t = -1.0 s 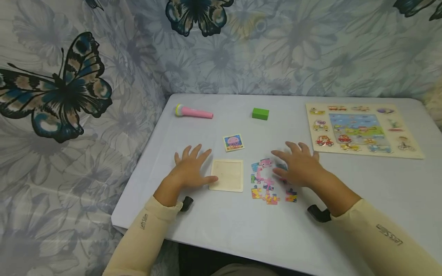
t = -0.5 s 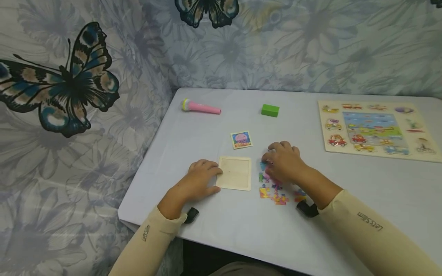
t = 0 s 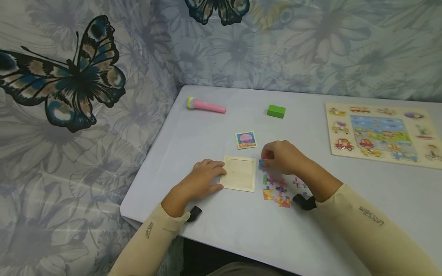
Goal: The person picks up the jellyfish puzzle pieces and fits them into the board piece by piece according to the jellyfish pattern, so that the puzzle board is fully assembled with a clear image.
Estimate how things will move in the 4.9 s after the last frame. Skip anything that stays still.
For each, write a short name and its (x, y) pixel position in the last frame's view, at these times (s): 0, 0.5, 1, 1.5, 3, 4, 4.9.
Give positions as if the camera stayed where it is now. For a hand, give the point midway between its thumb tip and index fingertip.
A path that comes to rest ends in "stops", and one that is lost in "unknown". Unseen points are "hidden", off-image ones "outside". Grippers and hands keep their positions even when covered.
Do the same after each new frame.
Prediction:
blue jigsaw corner piece: (262, 164) (234, 164) (229, 162) stops
pink and blue jigsaw edge piece: (282, 164) (282, 164) (282, 164) hidden (238, 163) stops
left hand: (230, 181) (231, 182) (233, 178) (234, 177) (237, 175) (240, 173) (249, 176)
right hand: (269, 164) (241, 164) (237, 163) (247, 154) (248, 162) (263, 157) (305, 171)

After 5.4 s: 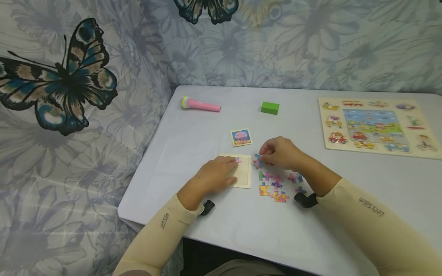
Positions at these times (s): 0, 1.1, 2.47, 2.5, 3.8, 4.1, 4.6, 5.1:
blue jigsaw corner piece with pink patch: (258, 160) (244, 162) stops
green and pink jigsaw edge piece: (264, 176) (264, 176) (263, 177) (263, 177) (224, 169) stops
left hand: (243, 172) (245, 172) (234, 168) (233, 169) (229, 162) (229, 162) (232, 162) (240, 163)
right hand: (267, 158) (251, 160) (272, 177) (272, 177) (234, 166) (234, 165) (252, 161) (285, 179)

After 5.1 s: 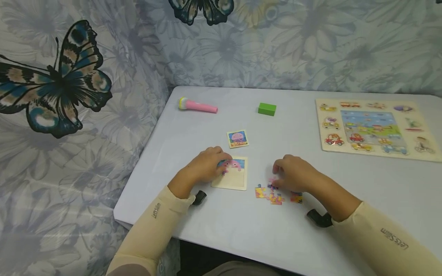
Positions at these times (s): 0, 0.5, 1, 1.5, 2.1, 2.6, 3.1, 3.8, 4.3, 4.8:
pink jigsaw centre piece: (274, 183) (273, 181) (241, 168) (229, 172) stops
pink and dark blue jigsaw edge piece: (293, 178) (293, 178) (293, 178) (293, 178) (293, 178) (293, 178) (293, 178) (292, 180) (288, 180) (246, 170)
right hand: (280, 182) (278, 182) (251, 166) (238, 169) (237, 166) (241, 165) (280, 170) (299, 182) (298, 181) (257, 169)

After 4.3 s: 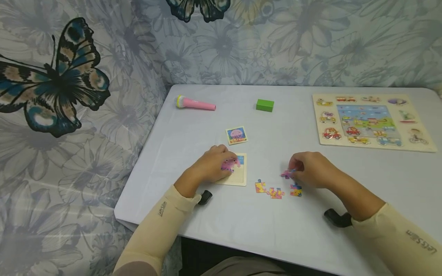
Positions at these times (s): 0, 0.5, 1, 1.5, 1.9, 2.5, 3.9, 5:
pink and dark blue jigsaw edge piece: (287, 174) (245, 166) (238, 169) stops
yellow and orange jigsaw corner piece: (260, 186) (260, 186) (260, 186) (260, 186) (260, 186) (260, 186) (216, 175) (218, 175)
left hand: (240, 167) (240, 167) (240, 164) (240, 164) (240, 164) (232, 163) (224, 172) (226, 169)
right hand: (297, 175) (256, 165) (245, 168) (248, 164) (258, 178) (265, 188) (224, 179) (269, 188)

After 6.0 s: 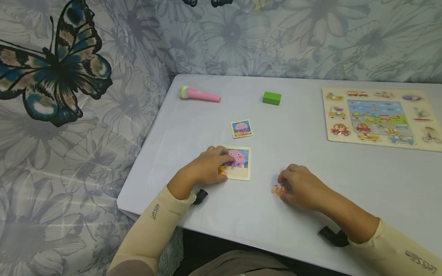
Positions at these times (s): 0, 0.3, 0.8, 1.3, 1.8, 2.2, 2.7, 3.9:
orange and pink jigsaw edge piece: (279, 189) (277, 189) (252, 177) (231, 172) (231, 172) (234, 172) stops
yellow and blue jigsaw corner piece: hidden hidden hidden hidden hidden hidden (302, 189) (253, 173)
left hand: (237, 169) (237, 169) (236, 168) (235, 166) (236, 165) (236, 165) (242, 165) (247, 169)
right hand: (287, 192) (287, 192) (261, 179) (239, 173) (243, 167) (248, 165) (292, 177) (263, 175)

